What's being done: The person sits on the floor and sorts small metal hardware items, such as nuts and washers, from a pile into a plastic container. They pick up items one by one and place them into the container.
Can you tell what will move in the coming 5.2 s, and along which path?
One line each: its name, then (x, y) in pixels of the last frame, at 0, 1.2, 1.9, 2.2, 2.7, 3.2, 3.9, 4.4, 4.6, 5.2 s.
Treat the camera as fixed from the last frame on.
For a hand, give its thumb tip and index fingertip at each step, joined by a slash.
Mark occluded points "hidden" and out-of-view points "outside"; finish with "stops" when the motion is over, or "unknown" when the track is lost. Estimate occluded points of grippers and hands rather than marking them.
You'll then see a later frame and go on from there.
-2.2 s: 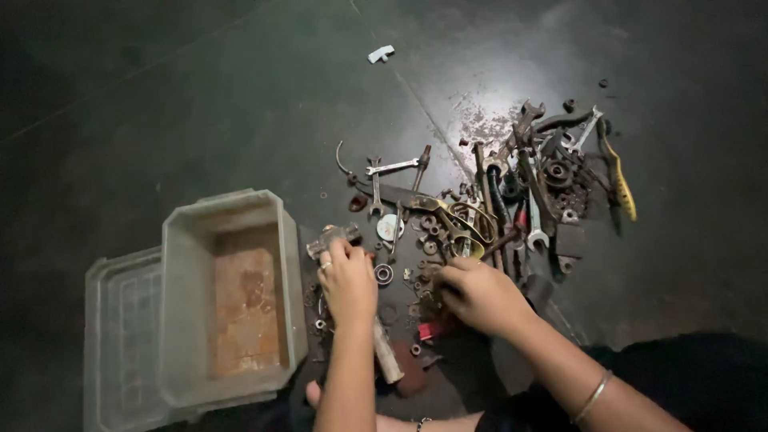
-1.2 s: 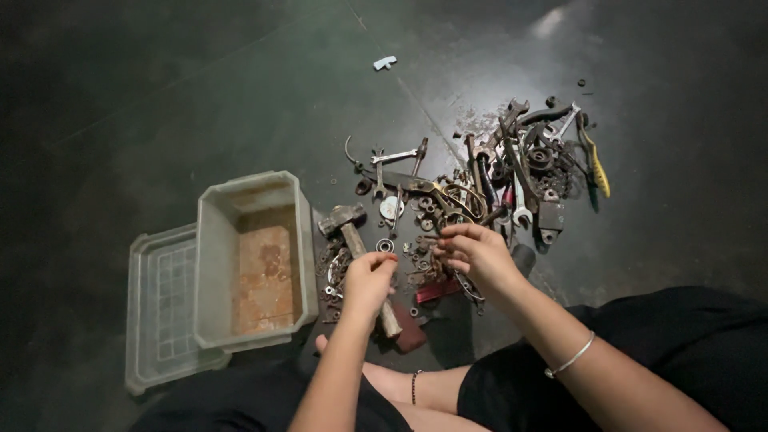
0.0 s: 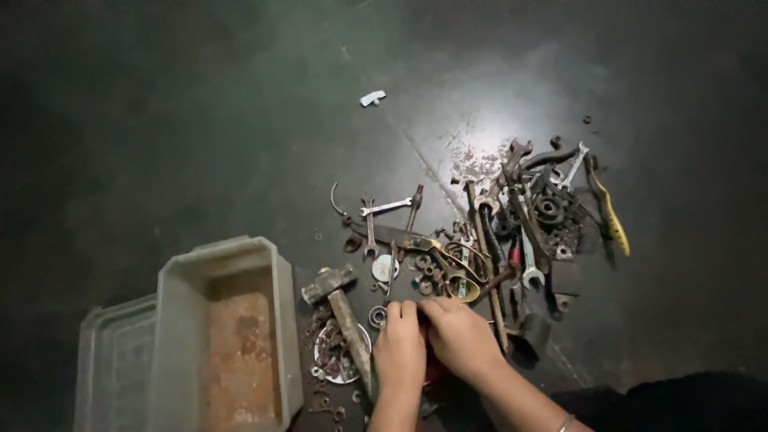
wooden-handled hammer: (347, 319) (347, 319) (347, 319) (348, 314) (346, 304) (343, 291) (345, 275) (342, 285) (344, 266) (326, 240)
small dark bolt: (419, 305) (251, 366) hidden hidden hidden hidden hidden hidden hidden hidden
left hand: (413, 323)/(412, 313) (260, 373)/(259, 381) (306, 374)/(288, 358) (300, 348)/(307, 341) (304, 355)/(309, 343) (304, 356)/(307, 341) (309, 351)/(308, 336) (306, 353)/(302, 339) (306, 351)/(305, 338) (282, 347)/(285, 338)
right hand: (434, 324)/(422, 307) (257, 368)/(247, 362) (342, 354)/(335, 342) (355, 387)/(351, 371) (380, 355)/(382, 326) (358, 318)/(378, 337) (379, 325)/(395, 312) (371, 331)/(387, 316) (353, 312)/(369, 310) (329, 289)/(339, 273)

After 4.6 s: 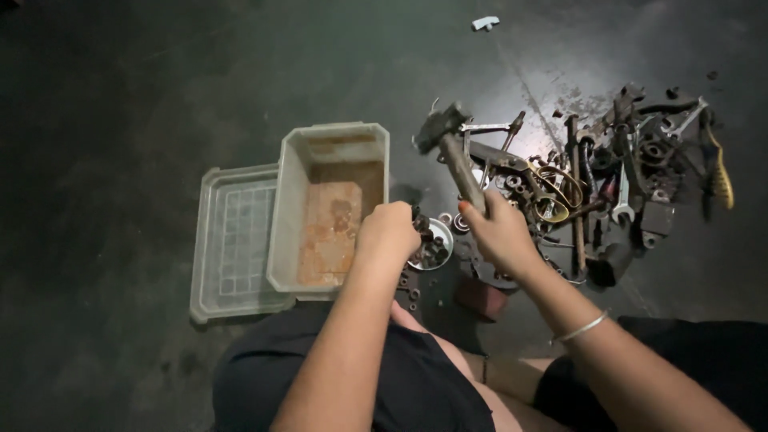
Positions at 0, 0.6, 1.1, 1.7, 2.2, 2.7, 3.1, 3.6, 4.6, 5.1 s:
wooden-handled hammer: (457, 163) (438, 143) (450, 131) (454, 137) stops
left hand: (408, 234)/(405, 225) (387, 226)/(388, 221) (392, 227)/(395, 219) (393, 230)/(393, 220) (407, 241)/(411, 232) (408, 243)/(417, 230) (428, 234)/(423, 214) (412, 227)/(399, 223) (405, 240)/(404, 228) (405, 238)/(404, 225)
right hand: (460, 206)/(471, 210) (431, 189)/(441, 178) (457, 170)/(462, 145) (432, 236)/(421, 232) (437, 245)/(428, 227) (438, 238)/(434, 226) (442, 224)/(436, 221) (407, 250)/(406, 238) (456, 248)/(447, 250) (420, 278)/(412, 269)

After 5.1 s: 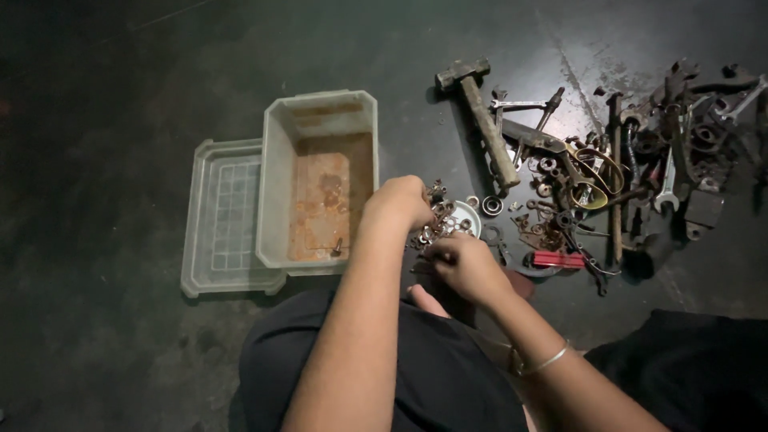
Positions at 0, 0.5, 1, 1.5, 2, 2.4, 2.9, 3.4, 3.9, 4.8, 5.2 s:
handful of metal nuts: (478, 239) (488, 240) (498, 241) (501, 243) (501, 243) (510, 239) (485, 217) (517, 240) (540, 250) (544, 242) (538, 240)
left hand: (424, 221)/(424, 208) (416, 223)/(416, 209) (433, 222)/(438, 215) (461, 218)/(462, 215) (462, 218)/(462, 218) (468, 195)/(468, 191) (452, 196)/(488, 192) (417, 199)/(474, 157) (404, 211)/(424, 204) (459, 259)/(451, 258) (465, 236)/(461, 228)
right hand: (438, 263)/(430, 254) (433, 271)/(421, 263) (511, 230)/(496, 224) (522, 225)/(493, 210) (522, 222)/(494, 211) (538, 215)/(503, 204) (619, 189)/(559, 162) (531, 212)/(512, 207) (550, 231)/(546, 235) (564, 221)/(540, 218) (559, 218)/(530, 213)

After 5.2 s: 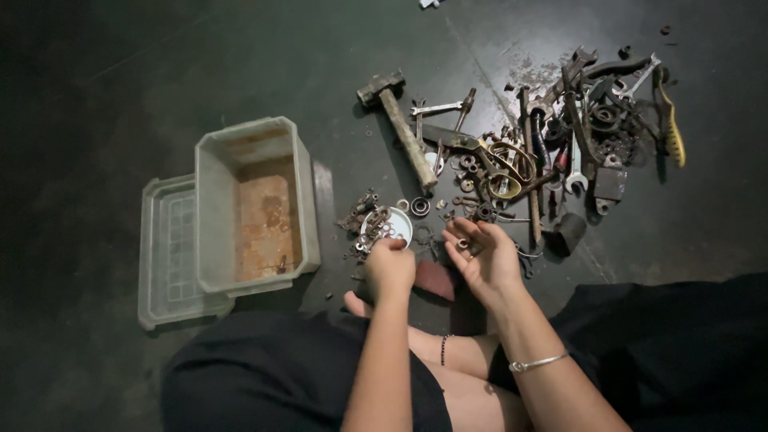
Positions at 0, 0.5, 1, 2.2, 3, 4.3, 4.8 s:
handful of metal nuts: (467, 246) (409, 245) (345, 235) (257, 220) (271, 221) hidden hidden
left hand: (403, 249)/(400, 241) (379, 230)/(404, 227) (334, 199)/(338, 229) (275, 223)/(276, 211) (287, 226)/(289, 222) (393, 240)/(398, 239) (384, 226)/(385, 209)
right hand: (482, 223)/(457, 220) (470, 206)/(410, 208) (389, 229)/(346, 225) (543, 316)/(555, 313) (498, 260)/(501, 265) (460, 253)/(455, 247) (402, 258)/(402, 251)

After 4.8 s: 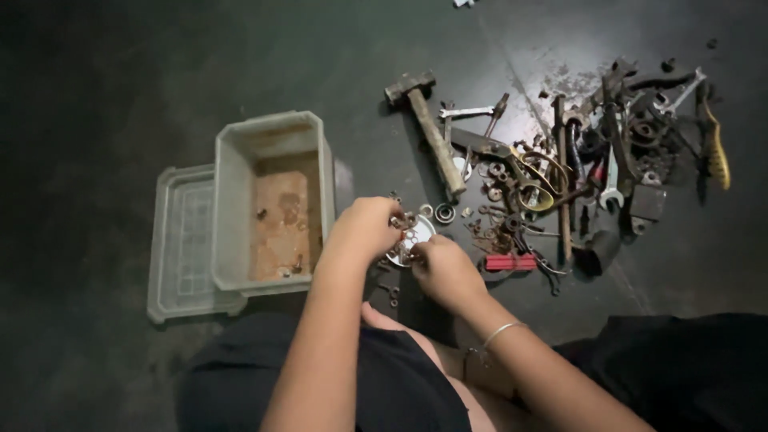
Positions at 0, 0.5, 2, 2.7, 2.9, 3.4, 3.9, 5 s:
small silver nut: hidden hidden (419, 262) (438, 265) (446, 263) (446, 259) (449, 264) (439, 262)
left hand: (400, 233)/(401, 215) (312, 255)/(314, 243) (370, 256)/(375, 243) (399, 261)/(399, 248) (397, 255)/(397, 245) (414, 276)/(425, 275) (416, 274)/(427, 273) (388, 259)/(396, 256)
right hand: (416, 265)/(415, 258) (403, 264)/(410, 259) (419, 266)/(418, 250) (437, 274)/(440, 262) (449, 269)/(450, 262) (450, 267)/(446, 255) (457, 273)/(450, 259) (447, 259)/(438, 260)

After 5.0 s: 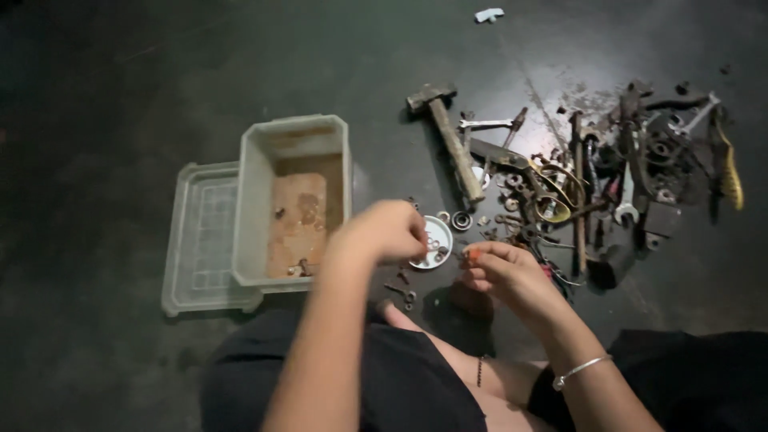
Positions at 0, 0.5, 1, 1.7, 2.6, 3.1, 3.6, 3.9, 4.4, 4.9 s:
small silver nut: (464, 256) (348, 248) hidden hidden hidden hidden hidden hidden hidden hidden
small dark fastener: hidden hidden (425, 239) (442, 245) (458, 256) (479, 250) (495, 237) (491, 238) (488, 242) (492, 235)
left hand: (417, 249)/(424, 247) (309, 255)/(310, 247) (379, 224)/(394, 216) (402, 244)/(413, 233) (458, 249)/(457, 245) (476, 246)/(476, 241) (493, 237)/(498, 246) (489, 239)/(494, 250) (485, 240)/(482, 262) (488, 236)/(494, 258)
right hand: (473, 253)/(463, 254) (361, 260)/(346, 245) (432, 249)/(426, 237) (448, 254)/(443, 248) (448, 273)/(455, 245) (479, 264)/(480, 243) (499, 249)/(494, 242) (495, 248)/(486, 244) (487, 255)/(488, 243) (501, 244)/(482, 251)

